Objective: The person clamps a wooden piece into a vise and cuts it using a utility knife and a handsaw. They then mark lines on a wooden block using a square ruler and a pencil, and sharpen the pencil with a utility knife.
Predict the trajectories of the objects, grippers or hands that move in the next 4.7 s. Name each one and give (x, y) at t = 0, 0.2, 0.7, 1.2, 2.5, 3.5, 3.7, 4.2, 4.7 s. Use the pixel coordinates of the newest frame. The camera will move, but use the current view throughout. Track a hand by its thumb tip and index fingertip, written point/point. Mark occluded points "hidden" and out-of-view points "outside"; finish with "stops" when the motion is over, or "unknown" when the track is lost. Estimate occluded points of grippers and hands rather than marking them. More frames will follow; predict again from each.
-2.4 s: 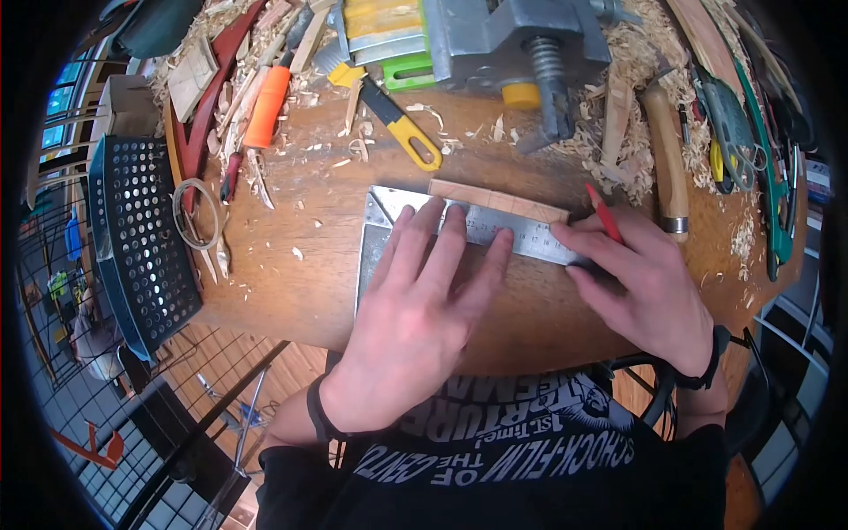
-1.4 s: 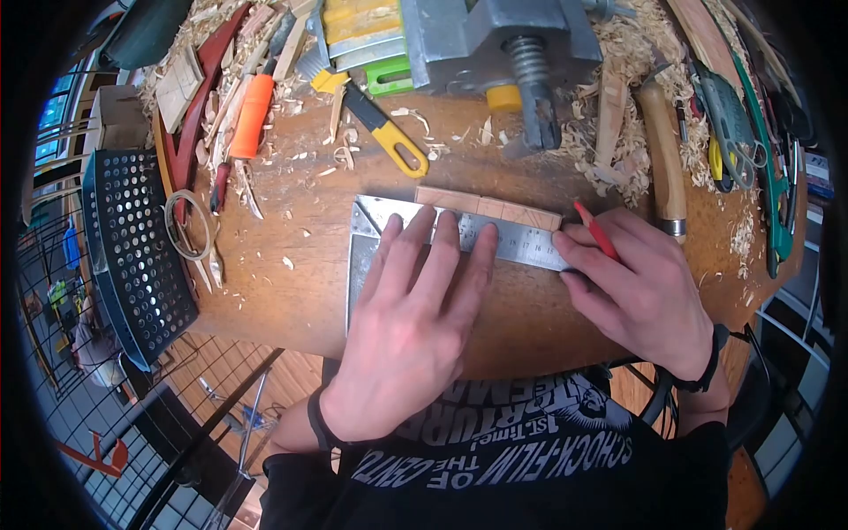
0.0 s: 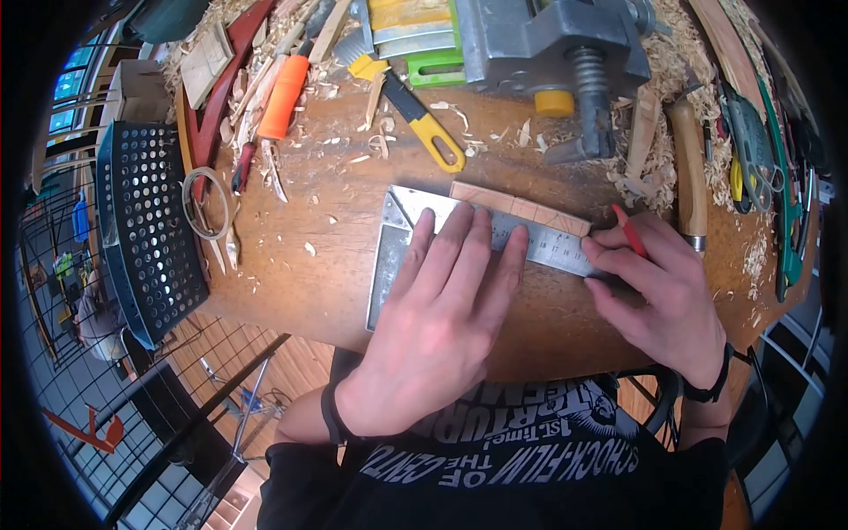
red pencil: (633, 236) (633, 232) (631, 236) (630, 237) (683, 239) (633, 205) (605, 193) (542, 183) (504, 202)
left hand: (482, 309)/(527, 234) (486, 309)/(528, 233) (483, 308)/(527, 234) (482, 308)/(528, 237) (483, 323)/(535, 232) (485, 327)/(529, 239) (485, 325)/(525, 238) (482, 326)/(522, 236) (487, 325)/(497, 239)
right hand: (605, 279)/(597, 248) (605, 279)/(598, 247) (604, 280)/(597, 246) (606, 281)/(599, 246) (616, 290)/(624, 240) (616, 196)/(613, 196) (603, 187)/(588, 185) (547, 184)/(527, 165) (492, 211)/(480, 190)

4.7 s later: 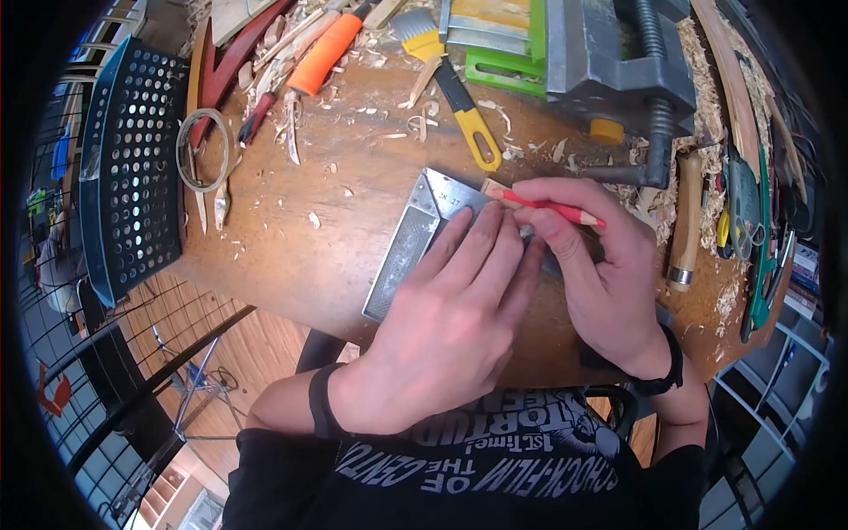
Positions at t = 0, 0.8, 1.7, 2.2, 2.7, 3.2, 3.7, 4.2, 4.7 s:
red pencil: (550, 208) (534, 193) (536, 185) (536, 184) (548, 190) (552, 194) (550, 191) (567, 206) (580, 211)
left hand: (501, 325)/(526, 242) (499, 323)/(523, 245) (491, 331)/(526, 260) (493, 333)/(525, 259) (495, 334)/(525, 246) stops
right hand: (536, 215)/(529, 192) (527, 197)/(516, 187) (531, 191)/(515, 184) (529, 190)/(521, 187) (540, 197)/(532, 192) (545, 201)/(536, 194) (539, 201)/(529, 195) (559, 212)/(552, 207) (574, 215)/(566, 213)

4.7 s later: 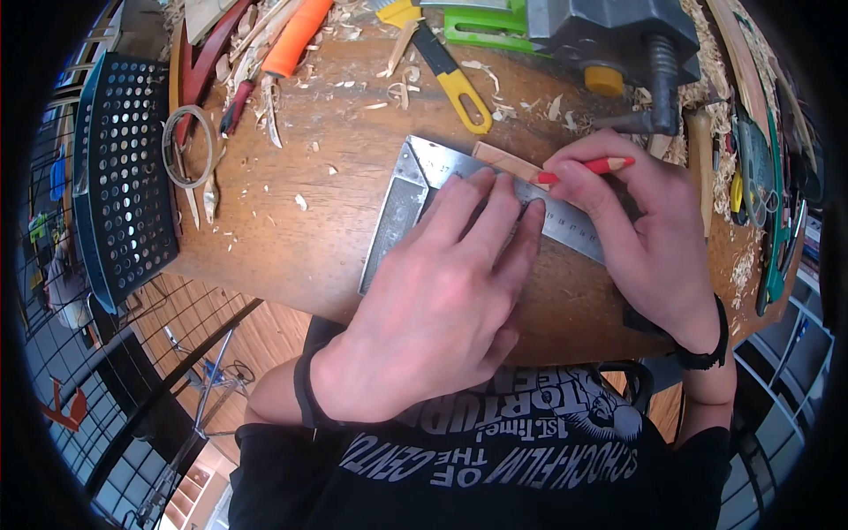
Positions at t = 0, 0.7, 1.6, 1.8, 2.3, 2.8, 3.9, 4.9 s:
red pencil: (580, 170) (591, 176) (603, 187) (606, 188) (610, 192) (637, 211) (646, 221) (648, 223)
left hand: (496, 314)/(524, 211) (500, 319)/(545, 207) (499, 319)/(547, 207) (500, 316)/(549, 207) (502, 312)/(552, 211) (505, 311)/(556, 211) (506, 310)/(554, 212) (500, 279)/(550, 211)
right hand: (573, 174)/(566, 173) (583, 182)/(573, 179) (599, 190)/(589, 190) (599, 193)/(590, 191) (608, 196)/(599, 197) (631, 211)/(619, 206) (642, 220)/(629, 219) (635, 221)/(618, 207)

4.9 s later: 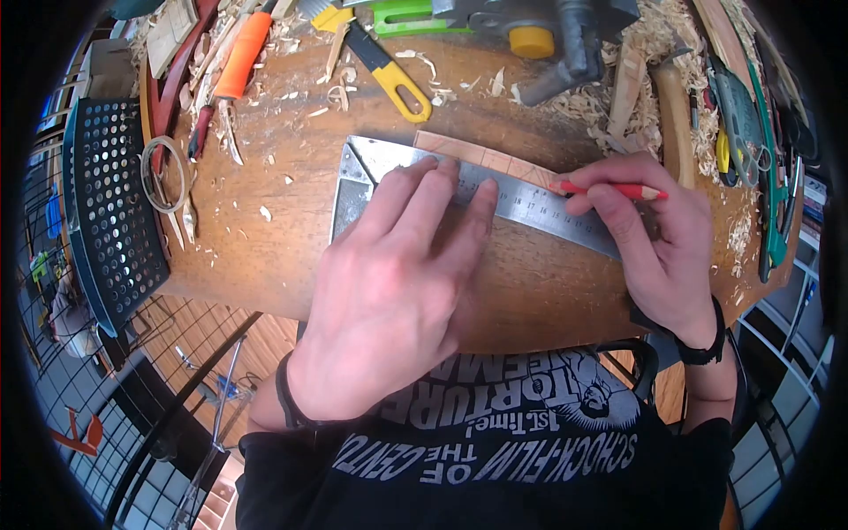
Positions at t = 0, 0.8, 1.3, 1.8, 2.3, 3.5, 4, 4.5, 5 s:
red pencil: (611, 191) (604, 193) (606, 195) (606, 194) (607, 189) (614, 184) (615, 180) (603, 169) (623, 179)
right hand: (594, 191)/(575, 177) (580, 198)/(577, 183) (593, 196)/(575, 183) (594, 196)/(576, 183) (595, 189)/(577, 182) (600, 179)/(590, 198) (602, 173)/(585, 186) (588, 166)/(574, 180) (617, 170)/(594, 172)

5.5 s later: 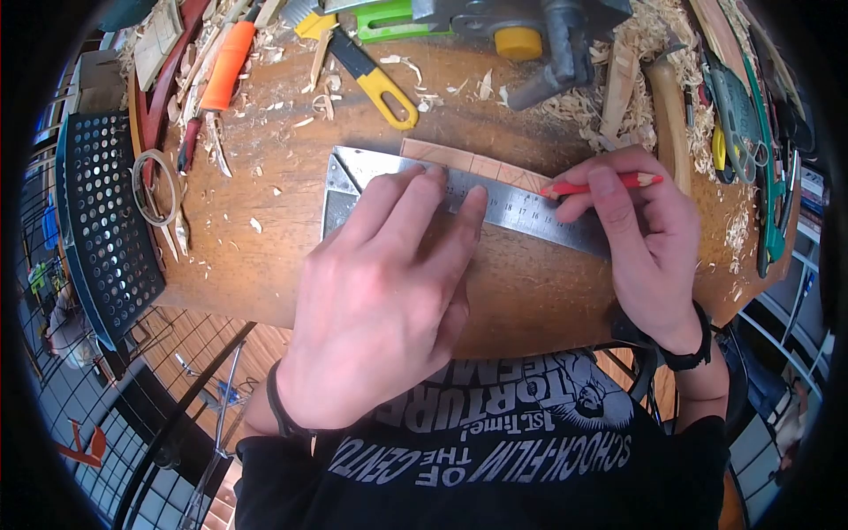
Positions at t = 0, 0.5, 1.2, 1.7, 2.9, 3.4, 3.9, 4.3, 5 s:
red pencil: (600, 184) (594, 180) (588, 186) (603, 192) (589, 193) (574, 193) (524, 188) (573, 205) (536, 191)
left hand: (433, 287)/(488, 202) (435, 290)/(489, 202) (440, 291)/(486, 203) (443, 290)/(488, 202) (447, 291)/(488, 201) (446, 292)/(484, 202) (450, 293)/(477, 214) (446, 295)/(479, 202) (448, 293)/(472, 211)
right hand: (596, 178)/(576, 179) (583, 175)/(565, 181) (576, 182)/(560, 180) (584, 185)/(574, 187) (576, 187)/(569, 195) (554, 194)/(544, 191) (507, 192)/(494, 181) (550, 207)/(540, 196) (518, 193)/(499, 184)

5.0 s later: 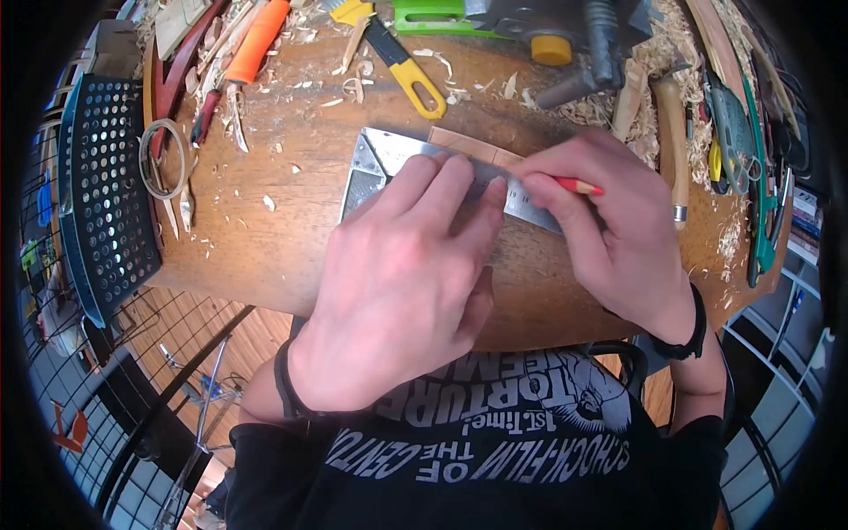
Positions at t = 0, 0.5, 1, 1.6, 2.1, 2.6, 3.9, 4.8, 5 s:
red pencil: (559, 182) (549, 178) (532, 174) (546, 163) (493, 144) (506, 137) (461, 115) (483, 125) (471, 121)
left hand: (467, 277)/(496, 198) (466, 279)/(500, 197) (466, 279)/(499, 201) (462, 279)/(498, 194) (461, 281)/(496, 204) (461, 283)/(499, 194) (467, 290)/(494, 213) stops
right hand: (543, 182)/(526, 173) (531, 182)/(512, 164) (518, 176)/(497, 161) (532, 171)/(506, 159) (485, 151)/(460, 141) (495, 148)/(464, 141) (449, 120)/(441, 121) (467, 137)/(466, 135) (465, 129)/(464, 128)

